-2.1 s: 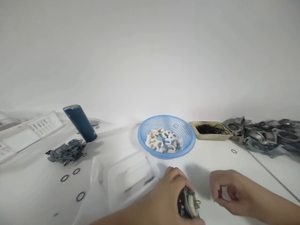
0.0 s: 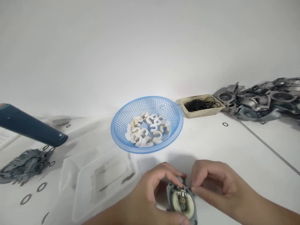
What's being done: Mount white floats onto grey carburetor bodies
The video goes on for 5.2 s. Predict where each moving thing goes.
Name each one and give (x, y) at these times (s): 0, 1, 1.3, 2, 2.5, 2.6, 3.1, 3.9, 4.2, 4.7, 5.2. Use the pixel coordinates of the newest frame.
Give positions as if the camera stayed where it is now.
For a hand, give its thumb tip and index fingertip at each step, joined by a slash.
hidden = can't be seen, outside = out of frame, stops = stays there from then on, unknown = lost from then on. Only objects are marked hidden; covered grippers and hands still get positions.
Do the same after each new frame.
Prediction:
grey carburetor body with white float: (182, 202) (186, 211) (186, 209) (186, 210) (188, 211) (187, 209) (185, 207) (185, 208) (185, 210) (184, 205) (186, 209)
small metal hinge pin: (188, 187) (193, 201) (192, 196) (192, 199) hidden hidden hidden hidden hidden hidden hidden
left hand: outside/(181, 188) outside/(178, 200) outside/(176, 197) outside/(187, 194) outside/(190, 201) outside/(189, 198) outside/(188, 198) outside/(191, 205) outside/(189, 198) outside/(186, 197) outside/(181, 199)
right hand: (190, 186)/(198, 193) (199, 200)/(206, 213) (202, 200)/(205, 214) (206, 201)/(212, 220) (202, 201)/(206, 212) (200, 196)/(203, 207) stops

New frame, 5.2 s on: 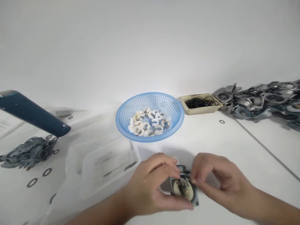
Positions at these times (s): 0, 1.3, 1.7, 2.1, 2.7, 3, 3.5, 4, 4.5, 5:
grey carburetor body with white float: (184, 187) (184, 181) (184, 181) (185, 180) (186, 181) (186, 179) (182, 180) stops
left hand: (196, 212)/(181, 179) (183, 188)/(182, 178) (186, 188)/(181, 181) (184, 188)/(182, 175) (196, 192)/(184, 174) (198, 194)/(184, 173) (190, 192)/(185, 173) (186, 187)/(183, 174) (200, 205)/(182, 176) (195, 202)/(180, 175)
right hand: (196, 178)/(201, 186) (194, 170)/(199, 180) (195, 170)/(200, 180) (196, 171)/(200, 182) (196, 169)/(198, 180) (195, 171)/(198, 180) (195, 170)/(199, 182) (194, 170)/(200, 183) (190, 171)/(198, 179) (190, 176)/(190, 175)

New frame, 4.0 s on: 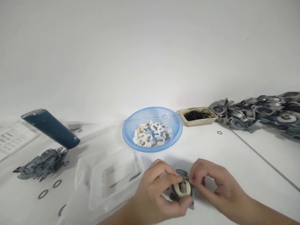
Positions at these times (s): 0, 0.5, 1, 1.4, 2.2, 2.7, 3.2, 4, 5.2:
left hand: (187, 194)/(184, 181) (199, 209)/(183, 182) (197, 210)/(181, 182) (194, 213)/(182, 180) (193, 213)/(183, 178) (192, 210)/(181, 178) (188, 202)/(183, 178) (187, 203)/(183, 178) (192, 208)/(181, 178)
right hand: (194, 178)/(200, 190) (190, 179)/(199, 187) (191, 184)/(191, 183) (190, 181)/(191, 183) (187, 179)/(196, 189) (188, 178)/(194, 187) (188, 177)/(192, 184) (188, 177)/(192, 185) (203, 216)/(190, 182)

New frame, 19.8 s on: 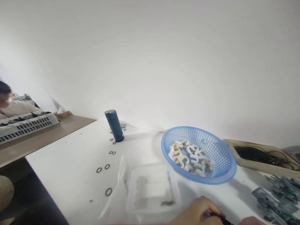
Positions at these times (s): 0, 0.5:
grey carburetor body with white float: (219, 221) outside
left hand: outside/(225, 221) outside

